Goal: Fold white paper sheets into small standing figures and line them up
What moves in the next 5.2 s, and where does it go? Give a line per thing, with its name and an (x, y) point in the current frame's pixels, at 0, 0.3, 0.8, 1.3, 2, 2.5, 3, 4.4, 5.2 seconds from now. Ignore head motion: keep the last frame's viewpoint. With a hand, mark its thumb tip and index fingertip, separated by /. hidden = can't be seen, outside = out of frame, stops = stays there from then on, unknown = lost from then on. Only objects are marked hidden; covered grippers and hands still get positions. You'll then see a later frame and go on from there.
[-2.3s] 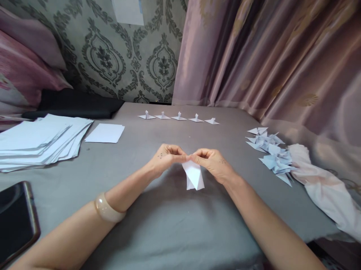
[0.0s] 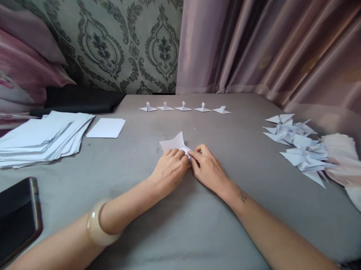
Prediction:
partly folded white paper: (178, 147) (177, 148) (176, 146) (176, 145) (176, 145) (176, 145) (177, 145) (179, 146) (190, 146)
left hand: (188, 162)/(184, 163) (178, 166)/(180, 169) (180, 157)/(179, 163) (179, 155)/(180, 158) (178, 155)/(178, 158) (177, 154)/(177, 156) (179, 154)/(178, 156) (177, 153)/(177, 155) (184, 155)/(187, 157)
right hand: (194, 159)/(187, 156) (195, 159)/(189, 156) (192, 161)/(189, 160) (193, 158)/(191, 160) (191, 157)/(192, 160) (191, 157)/(194, 160) (194, 157)/(197, 156) (188, 168)/(180, 160) (194, 159)/(191, 153)

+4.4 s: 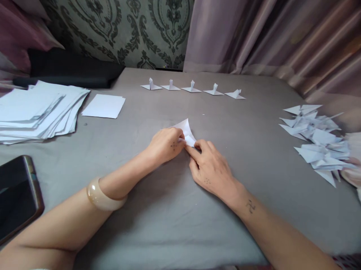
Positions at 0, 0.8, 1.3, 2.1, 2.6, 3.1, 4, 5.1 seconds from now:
partly folded white paper: (186, 133) (200, 134) (204, 134) (199, 132) (196, 132) (195, 134) (201, 133) (206, 134)
left hand: (183, 141)/(182, 142) (191, 144)/(194, 146) (191, 146)/(190, 147) (187, 143)/(188, 146) (187, 142)/(186, 146) (183, 141)/(184, 142) (186, 149)/(198, 150) (188, 150)/(201, 146)
right hand: (195, 158)/(186, 148) (203, 148)/(200, 142) (206, 150)/(198, 148) (201, 140)/(204, 149) (203, 139)/(203, 146) (204, 141)/(203, 146) (212, 147)/(205, 143) (221, 144)/(213, 141)

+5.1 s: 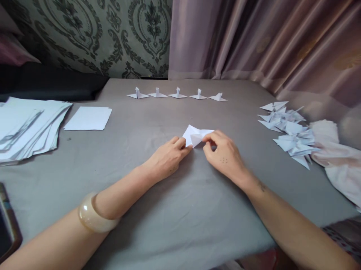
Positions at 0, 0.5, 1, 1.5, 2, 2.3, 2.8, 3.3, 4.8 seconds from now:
left hand: (180, 153)/(192, 147) (181, 154)/(193, 148) (182, 155)/(191, 147) (181, 156)/(192, 147) (184, 153)/(185, 151) (184, 150)/(188, 146) (182, 144)/(183, 139) (183, 144)/(181, 140) unknown
right hand: (209, 143)/(202, 141) (202, 150)/(194, 146) (202, 153)/(193, 145) (204, 154)/(193, 148) (204, 154)/(195, 152) (206, 153)/(193, 151) (203, 155)/(191, 151) (202, 155)/(191, 152) (190, 159)/(187, 152)

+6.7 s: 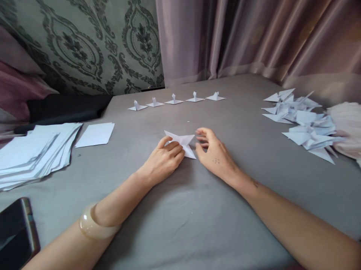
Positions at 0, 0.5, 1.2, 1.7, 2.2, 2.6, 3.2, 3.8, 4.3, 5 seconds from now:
left hand: (181, 154)/(183, 156) (185, 156)/(183, 158) (184, 149)/(182, 153) (183, 153)/(180, 160) (182, 153)/(180, 158) (182, 151)/(179, 157) (182, 151)/(179, 157) (181, 152)/(179, 158) (178, 154)/(177, 155) (174, 152)/(177, 150)
right hand: (199, 145)/(196, 134) (199, 159)/(193, 159) (196, 153)/(196, 157) (197, 155)/(197, 161) (195, 155)/(196, 160) (194, 153)/(197, 159) (196, 155)/(200, 157) (200, 154)/(194, 154) (190, 164)/(183, 163) (183, 169)/(180, 159)

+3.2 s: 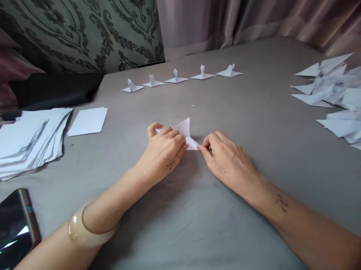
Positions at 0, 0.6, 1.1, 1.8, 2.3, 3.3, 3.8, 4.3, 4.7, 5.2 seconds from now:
partly folded white paper: (183, 133) (183, 134) (182, 134) (182, 134) (194, 129) (191, 133) (189, 131) (186, 132) stops
left hand: (185, 143)/(181, 149) (183, 144)/(181, 150) (180, 146)/(179, 147) (175, 144)/(178, 142) (183, 142)/(185, 146) (181, 151)/(181, 154) (177, 146)/(178, 151) (174, 151)/(179, 149) (175, 147)/(177, 149) (174, 143)/(177, 147)
right hand: (201, 147)/(206, 149) (207, 148)/(199, 148) (194, 159)/(186, 157) (185, 165)/(183, 152) (200, 148)/(197, 142) (199, 149)/(193, 148) (193, 139)/(199, 146) stops

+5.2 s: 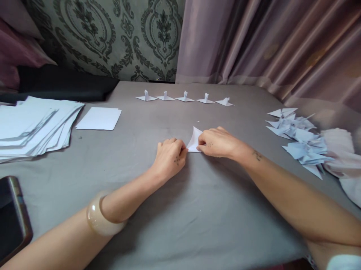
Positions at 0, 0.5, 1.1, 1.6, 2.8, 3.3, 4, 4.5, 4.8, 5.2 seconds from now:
partly folded white paper: (195, 140) (195, 140) (194, 141) (195, 140) (194, 141) (196, 141) (205, 141) (203, 139) (202, 139) (199, 139)
left hand: (184, 149)/(185, 153) (183, 149)/(186, 151) (185, 149)/(185, 149) (187, 152)/(196, 154) (187, 155)/(187, 158) (189, 157)/(186, 162) (193, 156)/(198, 157) (192, 156)/(200, 154) (197, 159)/(199, 157) (197, 165)/(202, 154)
right hand: (200, 147)/(205, 152) (203, 147)/(206, 151) (201, 148)/(202, 148) (203, 148)/(201, 147) (202, 148)/(202, 148) (203, 148)/(202, 147) (224, 140)/(218, 140) (212, 155)/(204, 150) (212, 160)/(203, 151) (210, 163)/(202, 152)

